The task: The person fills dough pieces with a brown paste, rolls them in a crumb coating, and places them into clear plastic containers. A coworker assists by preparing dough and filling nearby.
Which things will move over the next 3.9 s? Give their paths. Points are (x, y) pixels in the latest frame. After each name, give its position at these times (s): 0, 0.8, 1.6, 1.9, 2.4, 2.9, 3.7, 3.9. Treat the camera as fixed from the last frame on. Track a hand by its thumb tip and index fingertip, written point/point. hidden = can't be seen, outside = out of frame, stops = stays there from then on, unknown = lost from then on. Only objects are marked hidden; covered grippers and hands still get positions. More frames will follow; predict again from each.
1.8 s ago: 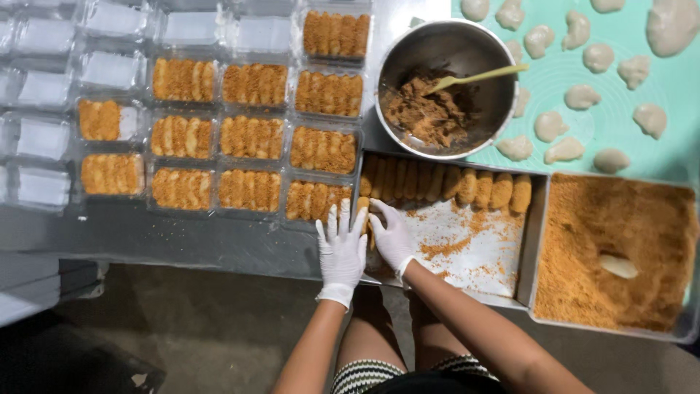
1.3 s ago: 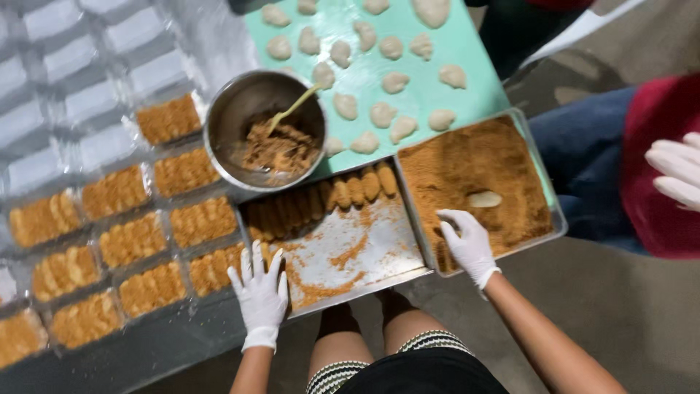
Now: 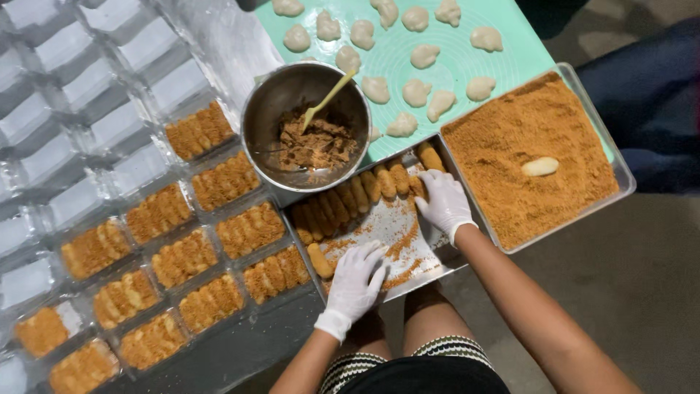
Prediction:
crumb-coated roll: (417, 185) (396, 222) stops
left hand: (384, 270)/(382, 250) (393, 236)/(391, 214) (394, 233)/(395, 211) (393, 233)/(392, 207) stops
right hand: (420, 198)/(423, 179) (403, 232)/(399, 213) (412, 220)/(415, 206) (411, 224)/(413, 202) (403, 233)/(399, 212) (402, 233)/(399, 215) (412, 230)/(415, 213) (407, 234)/(409, 209)

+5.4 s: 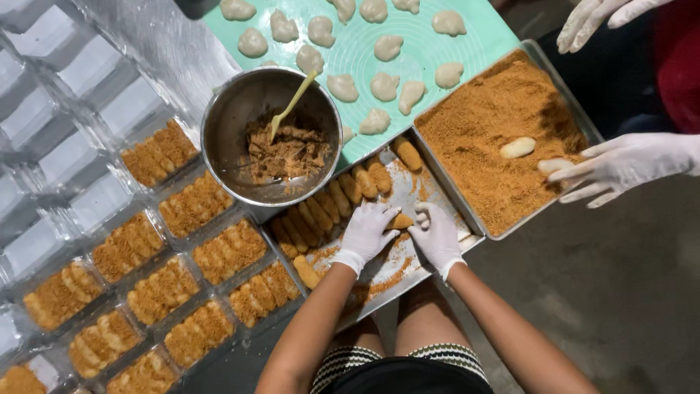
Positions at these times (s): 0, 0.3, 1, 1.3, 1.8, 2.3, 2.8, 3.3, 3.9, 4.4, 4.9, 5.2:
crumb-coated roll: (400, 221) (398, 223) (397, 222) (394, 224) (399, 227) (395, 230) (414, 179) (399, 165) (381, 180) hidden hidden hidden
row of crumb-coated rolls: (330, 205) (330, 205) (330, 205) (330, 205) (330, 205) (330, 205) (330, 205) (330, 205) (327, 202) (322, 202) (313, 203) (312, 208)
left hand: (396, 235)/(395, 212) (394, 235)/(396, 212) (395, 234)/(391, 211) (394, 235)/(391, 215) (392, 245)/(393, 217) (391, 244)/(392, 215) (383, 250)/(376, 226) (387, 251)/(381, 229) (351, 241)/(334, 218) (297, 245)/(276, 229) (300, 243)/(281, 226) (301, 245)/(283, 229)
right hand: (410, 230)/(417, 211) (416, 225)/(421, 217) (404, 234)/(400, 209) (401, 234)/(395, 213) (407, 236)/(405, 222) (398, 242)/(398, 219) (410, 183)/(417, 172) (403, 176)/(408, 160) (394, 162)/(405, 145) (392, 167)/(396, 155) (376, 172)/(383, 160) (378, 164)/(389, 155)

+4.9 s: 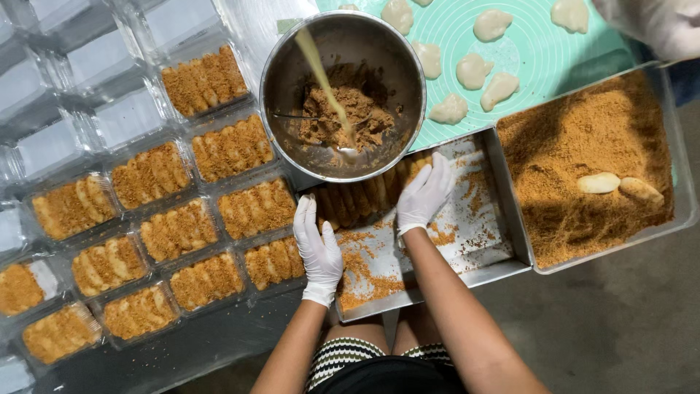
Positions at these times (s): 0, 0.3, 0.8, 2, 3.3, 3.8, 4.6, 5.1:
row of crumb-coated rolls: (366, 195) (364, 198) (370, 198) (388, 206) (374, 191) stops
filled dough log: (598, 183) (598, 183) (598, 183) (598, 183) (611, 176) (599, 175) hidden hidden
left hand: (326, 223)/(311, 201) (327, 226)/(312, 204) (330, 226)/(319, 205) (436, 211)/(422, 176) (598, 178)/(596, 163) (582, 180)/(580, 166) (593, 193)/(590, 181) (551, 226)/(559, 206)
right hand: (425, 166)/(435, 154) (431, 158)/(443, 151) (432, 158)/(442, 151) (437, 207)/(448, 160) (603, 188)/(599, 169) (604, 187)/(600, 177) (654, 189)/(657, 179) (568, 143)/(563, 133)

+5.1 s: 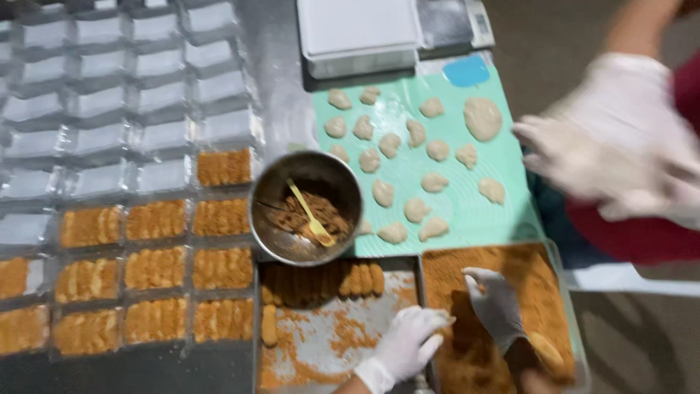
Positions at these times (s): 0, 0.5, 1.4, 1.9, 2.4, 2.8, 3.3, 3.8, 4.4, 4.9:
white dough piece: (339, 98) (339, 98) (278, 209) (295, 234) (312, 260) (327, 281) (340, 281) (281, 321) (311, 339) (321, 348)
left hand: (436, 340)/(445, 324) (335, 268)/(334, 254) (275, 221)/(283, 214) (241, 320)/(251, 310) (278, 309)/(280, 299) (329, 293)/(331, 275) (332, 289)/(332, 265) (273, 332)/(276, 311) (303, 337)/(302, 316) (299, 339)/(310, 317)
right hand: (467, 277)/(468, 270) (353, 107)/(356, 99) (298, 204)/(293, 197) unknown

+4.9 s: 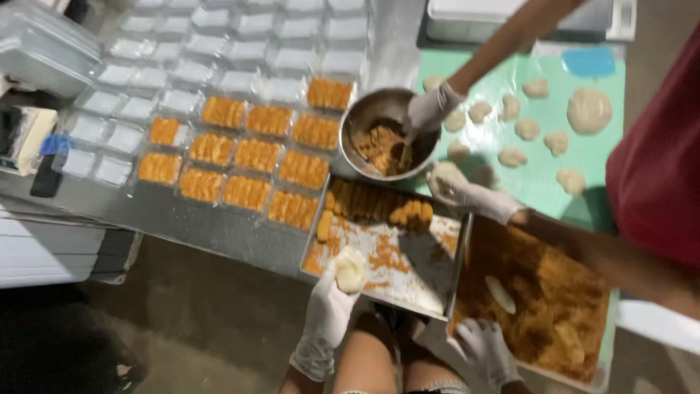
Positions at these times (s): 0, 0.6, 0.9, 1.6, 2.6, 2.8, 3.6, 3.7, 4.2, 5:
yellow plastic spoon: (407, 151) (407, 151) (407, 151) (407, 151) (407, 151) (411, 111) (407, 142) (399, 149) (390, 166) (395, 155)
white dough piece: (350, 269) (351, 239) (333, 224) (295, 144) (339, 142) (340, 142) (340, 141) (340, 142) (332, 141) (350, 142)
left hand: (333, 256)/(349, 243) (347, 235)/(356, 223) (335, 222)/(340, 208) (287, 133)/(306, 132) (330, 130)/(347, 129) (331, 131)/(348, 131) (331, 127)/(350, 129) (331, 128)/(350, 130) (319, 129)/(339, 129) (342, 130)/(353, 130)
right hand: (454, 332)/(460, 327) (449, 318)/(453, 301) (381, 230)/(379, 222) (366, 120)/(368, 118) (384, 113)/(386, 116) (399, 120)/(398, 115) (382, 140)/(388, 145) (379, 144)/(385, 150) (371, 159)/(378, 167) (372, 145)/(371, 136)

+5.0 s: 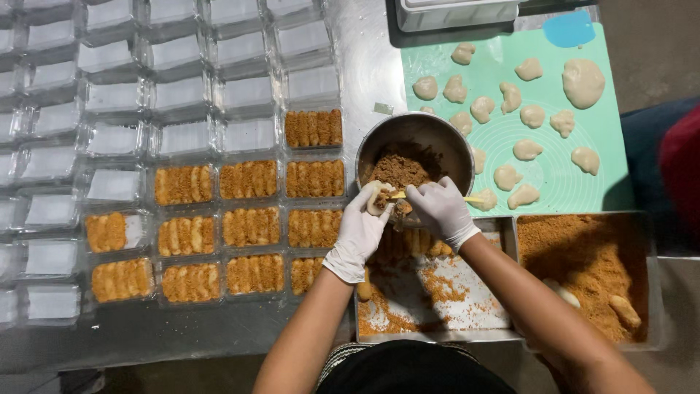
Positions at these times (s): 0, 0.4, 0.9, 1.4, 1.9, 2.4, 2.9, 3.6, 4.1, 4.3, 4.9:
yellow plastic spoon: (429, 197) (435, 188) (442, 183) (450, 186) stops
white dough piece: (378, 198) (379, 198) (375, 195) (386, 212) (431, 255) (532, 292) (556, 302) (543, 302) (557, 309) (567, 313) (565, 311)
left hand: (368, 189)/(375, 182) (380, 195)/(381, 187) (373, 199)/(380, 184) (384, 219)/(394, 203) (423, 254)/(439, 242) (541, 311)/(542, 284) (556, 311)/(560, 292) (535, 303)/(540, 286) (545, 304)/(546, 285) (554, 310)/(562, 288) (554, 313)/(565, 299)
right hand: (415, 201)/(413, 195) (428, 194)/(421, 179) (421, 193)/(414, 176) (408, 226)/(399, 206) (448, 277)/(444, 265) (547, 310)/(539, 293) (579, 312)/(559, 303) (570, 303)/(555, 288) (583, 307)/(563, 295) (585, 305)/(566, 293) (589, 307)/(577, 300)

